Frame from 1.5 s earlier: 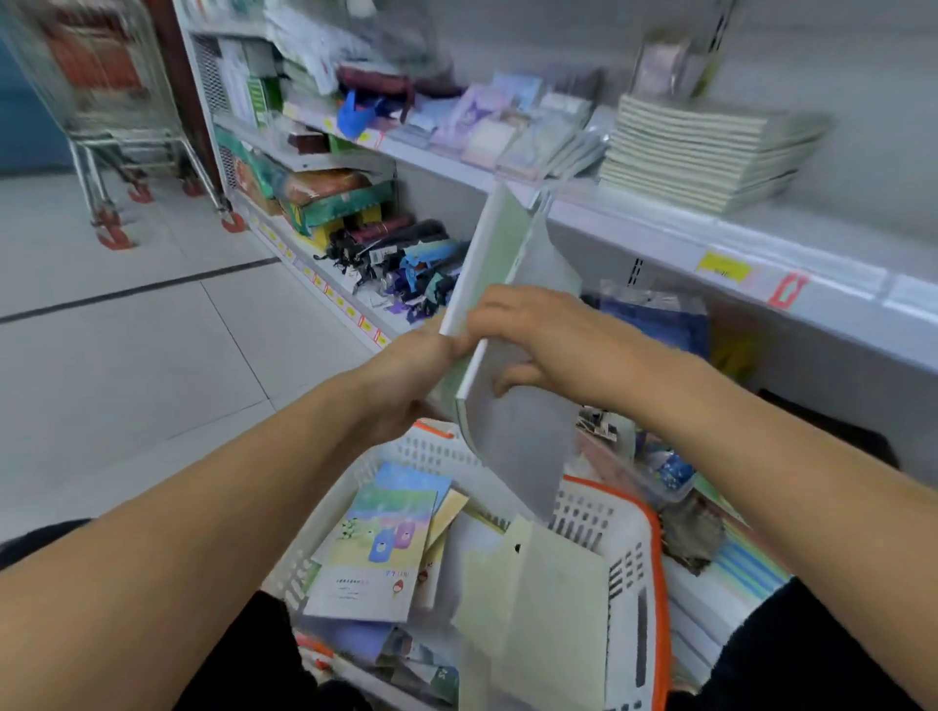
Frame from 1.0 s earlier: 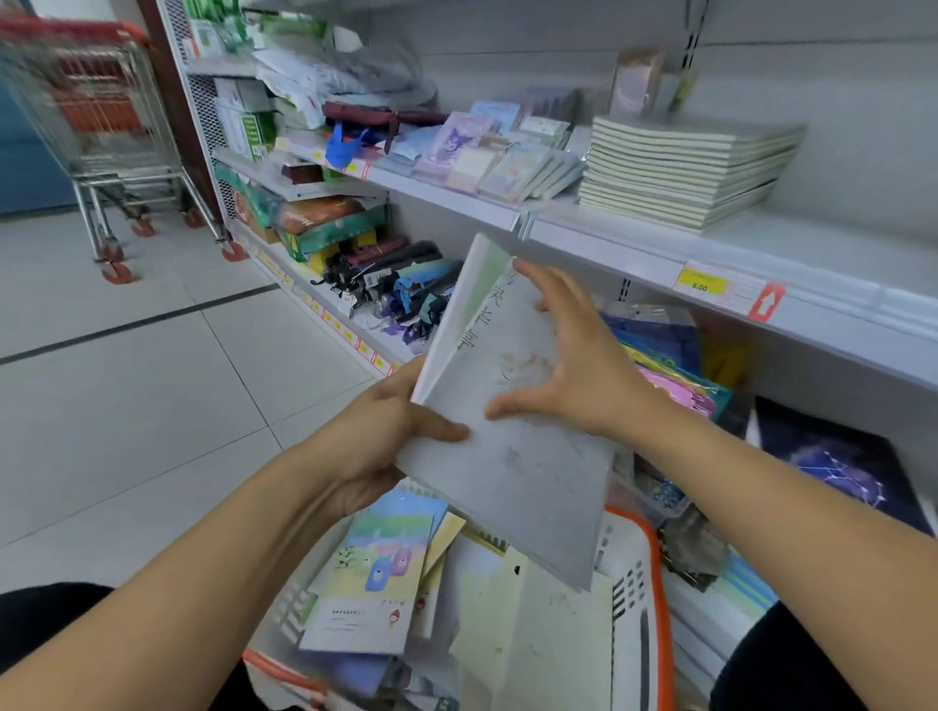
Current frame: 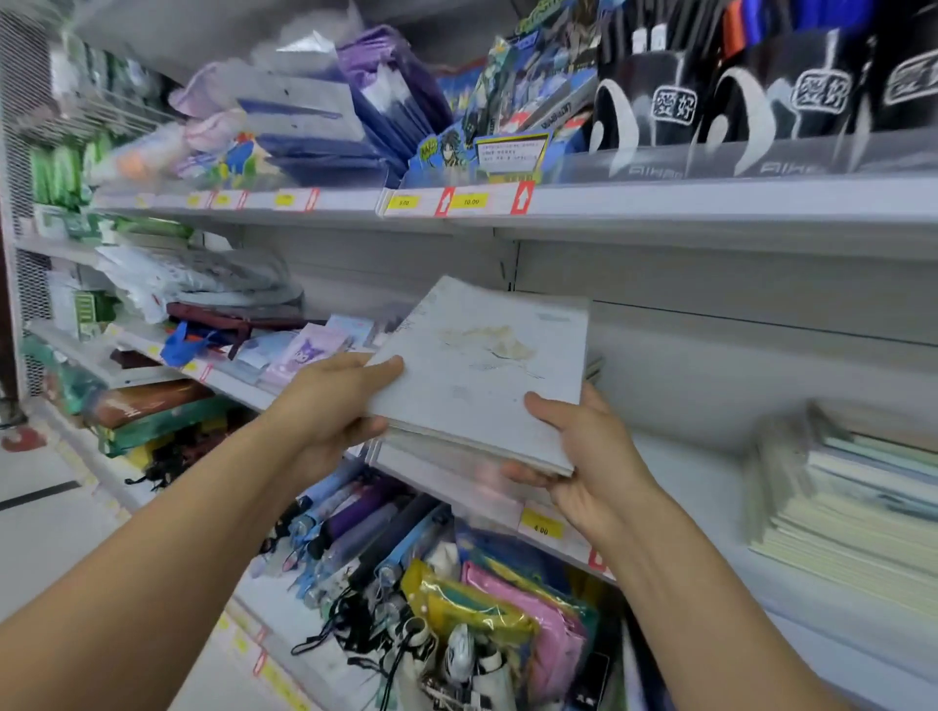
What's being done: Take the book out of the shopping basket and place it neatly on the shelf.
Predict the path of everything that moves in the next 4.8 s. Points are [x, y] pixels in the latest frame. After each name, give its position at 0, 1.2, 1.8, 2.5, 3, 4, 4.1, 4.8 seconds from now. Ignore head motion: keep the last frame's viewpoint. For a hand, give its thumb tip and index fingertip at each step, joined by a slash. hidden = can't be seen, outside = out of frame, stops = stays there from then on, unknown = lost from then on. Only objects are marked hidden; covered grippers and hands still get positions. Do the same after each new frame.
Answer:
white floral notebook bundled with a green notebook: [484, 369] [540, 352] [541, 356] hidden hidden hidden hidden hidden
left hand: [403, 364]/[407, 369] [497, 342]/[440, 332] [505, 353]/[444, 330] [257, 677]/[226, 709] outside outside outside [92, 661]/[113, 710]
right hand: [523, 403]/[529, 374] [534, 358]/[576, 350] [541, 355]/[576, 343] [299, 633]/[323, 668] outside outside outside outside

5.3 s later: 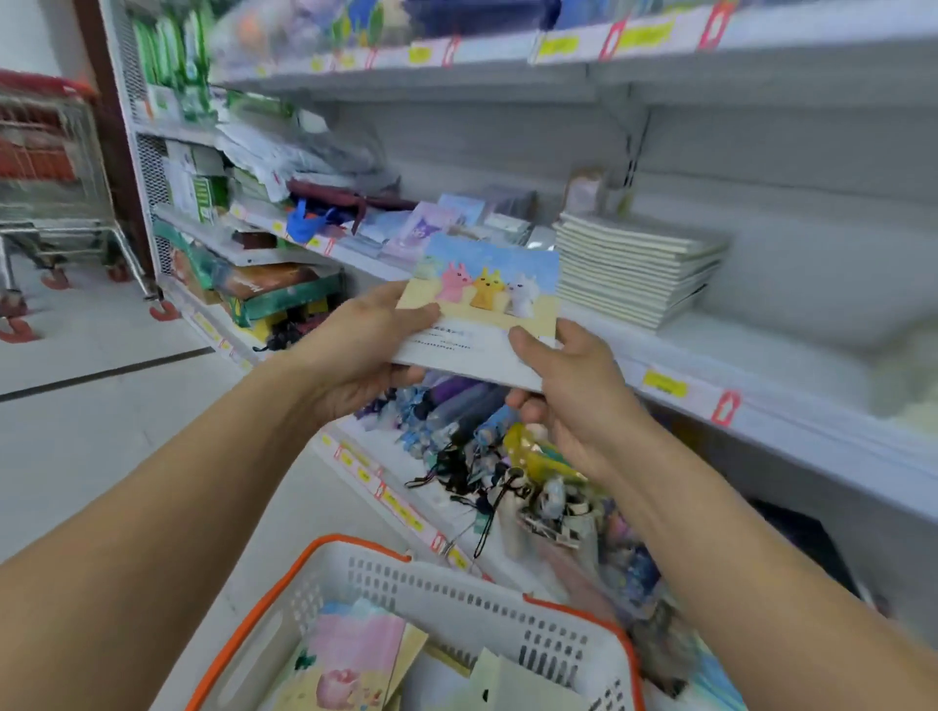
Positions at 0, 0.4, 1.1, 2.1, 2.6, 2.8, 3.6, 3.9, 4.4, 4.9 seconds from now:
blue booklet with three cartoon animals: [481, 311] [651, 200] [623, 225] hidden hidden hidden hidden hidden hidden hidden
pink and yellow teacup booklet: [344, 667] hidden hidden [335, 706] [350, 702] [371, 623] [279, 508] [353, 400] hidden hidden
booklet with blue and yellow bears: hidden hidden hidden hidden hidden outside [377, 609] [419, 452] [574, 302] [659, 189]
left hand: [434, 308]/[441, 295] [594, 192]/[567, 209] [550, 232]/[552, 233] [327, 559]/[310, 559] [333, 571]/[317, 576] [345, 567]/[295, 570] [270, 499]/[271, 492] [357, 396]/[373, 410] [532, 275]/[542, 285] [585, 182]/[586, 196]
right hand: [514, 334]/[512, 332] [680, 240]/[676, 215] [646, 228]/[680, 241] [359, 700]/[409, 670] [388, 698]/[394, 694] [411, 613]/[410, 601] [430, 557]/[423, 551] [480, 414]/[476, 439] [615, 304]/[595, 294] [697, 236]/[690, 204]

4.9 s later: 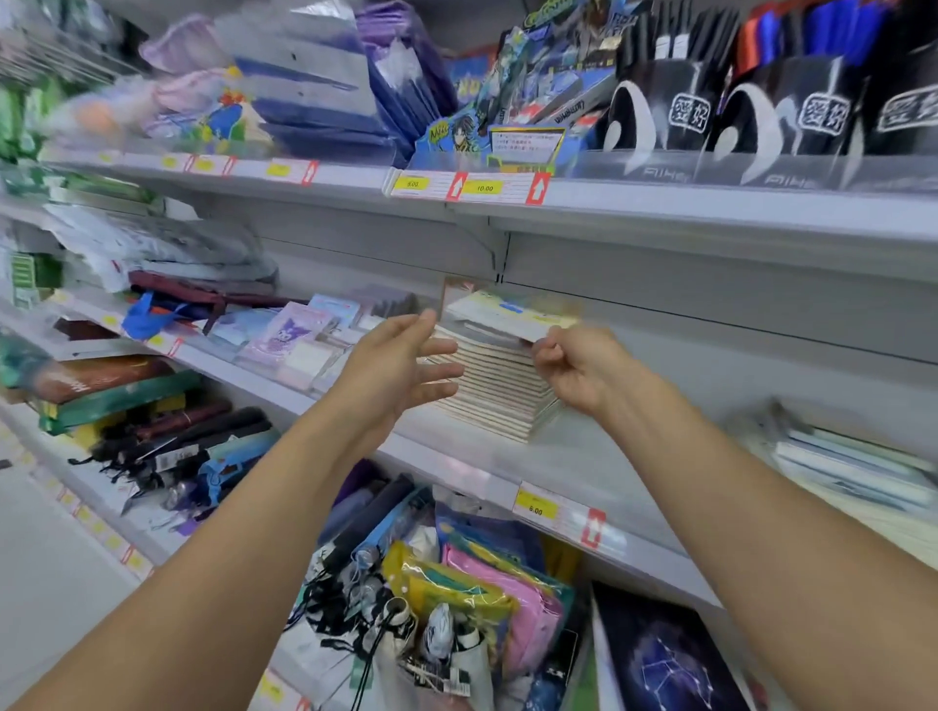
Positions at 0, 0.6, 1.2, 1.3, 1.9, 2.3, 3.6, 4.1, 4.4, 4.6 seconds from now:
booklet with blue and yellow bears: [510, 315] [491, 331] [493, 334] hidden hidden hidden hidden hidden hidden hidden
blue booklet with three cartoon animals: hidden hidden hidden hidden hidden outside [239, 609] [434, 410] [481, 357] [489, 324]
left hand: [435, 312]/[440, 322] [417, 329]/[423, 334] [408, 382]/[409, 393] [377, 439]/[372, 455] outside outside [184, 539]/[215, 569] [383, 407]/[381, 397] [433, 362]/[445, 360] [420, 314]/[431, 320]
right hand: [550, 356]/[542, 326] [525, 346]/[541, 349] [518, 336]/[544, 324] [480, 356]/[495, 340] outside outside [298, 602]/[293, 597] [458, 421]/[471, 382] [468, 412]/[490, 349] [494, 335]/[514, 321]

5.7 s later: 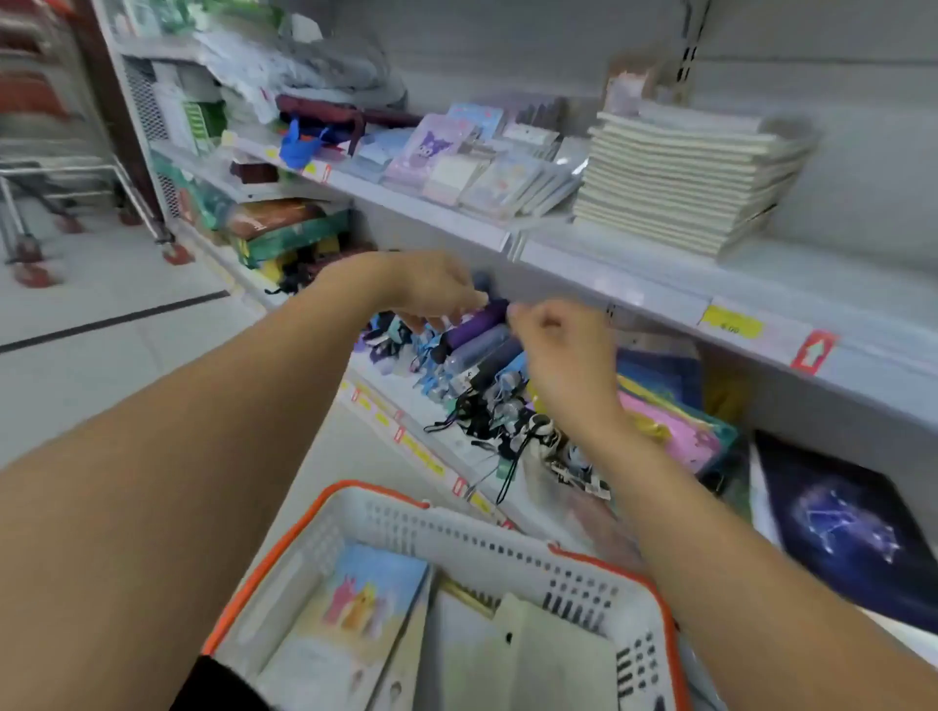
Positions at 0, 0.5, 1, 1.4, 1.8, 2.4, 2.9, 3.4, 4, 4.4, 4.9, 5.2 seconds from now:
blue booklet with three cartoon animals: [349, 623] [346, 636] [366, 539] [303, 478] [286, 498] [429, 370] hidden hidden hidden hidden hidden hidden
booklet with blue and yellow bears: hidden hidden [310, 691] [326, 657] [339, 643] [451, 299] [751, 157] outside [700, 90] [701, 89] hidden hidden
left hand: [485, 297]/[467, 313] [333, 515]/[324, 515] [338, 508]/[283, 500] [294, 501]/[285, 478] [281, 500]/[276, 484] [381, 272]/[416, 301] [617, 198]/[631, 198] outside/[639, 32] [544, 63]/[572, 102] [535, 99]/[554, 135] [405, 441]/[382, 453] [360, 561]/[337, 560]
right hand: [512, 311]/[523, 354] [338, 666]/[389, 664] [397, 568]/[398, 558] [351, 621]/[390, 642] [387, 642]/[404, 644] [523, 308]/[508, 302] [763, 208]/[766, 156] [767, 47]/[770, 37] [718, 110]/[742, 119] [743, 89]/[770, 128] [396, 608]/[436, 635] [352, 677]/[403, 672]

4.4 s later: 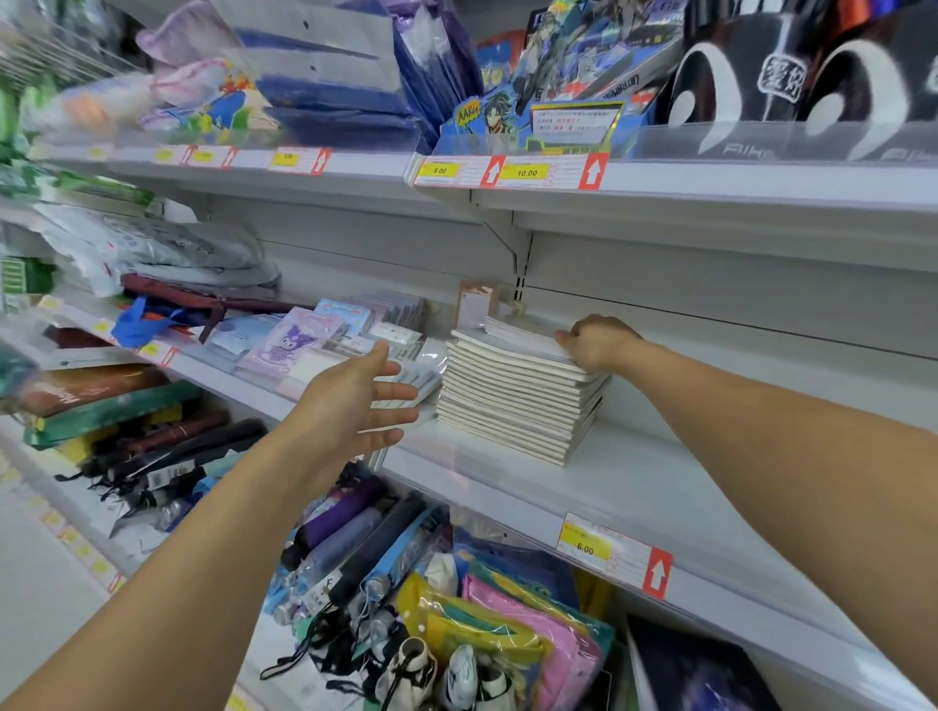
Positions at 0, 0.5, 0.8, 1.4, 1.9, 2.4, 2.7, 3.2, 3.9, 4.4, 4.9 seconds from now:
blue booklet with three cartoon animals: hidden hidden hidden hidden hidden outside outside outside [519, 388] [542, 299] [534, 334]
left hand: [386, 344]/[407, 370] outside outside outside outside outside outside outside [471, 397]/[478, 403] [451, 306]/[464, 318] [436, 333]/[464, 357]
right hand: [558, 327]/[583, 354] outside outside outside outside outside outside outside [586, 408]/[577, 363] [573, 302]/[575, 298] [548, 333]/[569, 349]

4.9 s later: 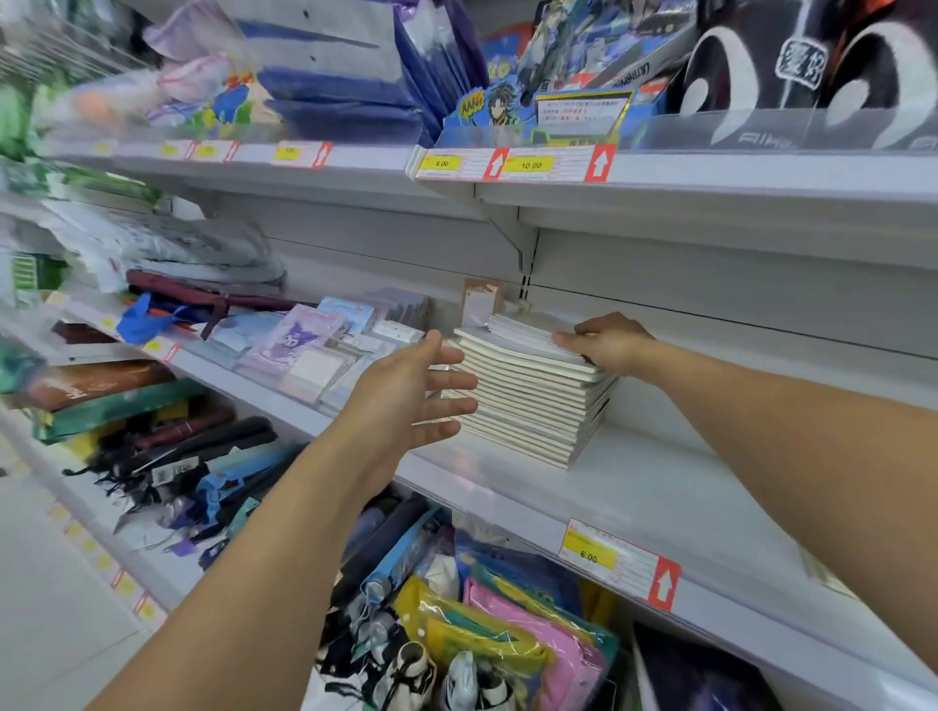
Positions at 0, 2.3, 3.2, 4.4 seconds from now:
blue booklet with three cartoon animals: [539, 334] hidden [593, 386] hidden
cream notebook: hidden outside outside [535, 319]
left hand: [436, 331]/[465, 356] outside outside [417, 325]/[425, 333]
right hand: [553, 333]/[574, 349] outside outside/[368, 600] [528, 322]/[574, 343]

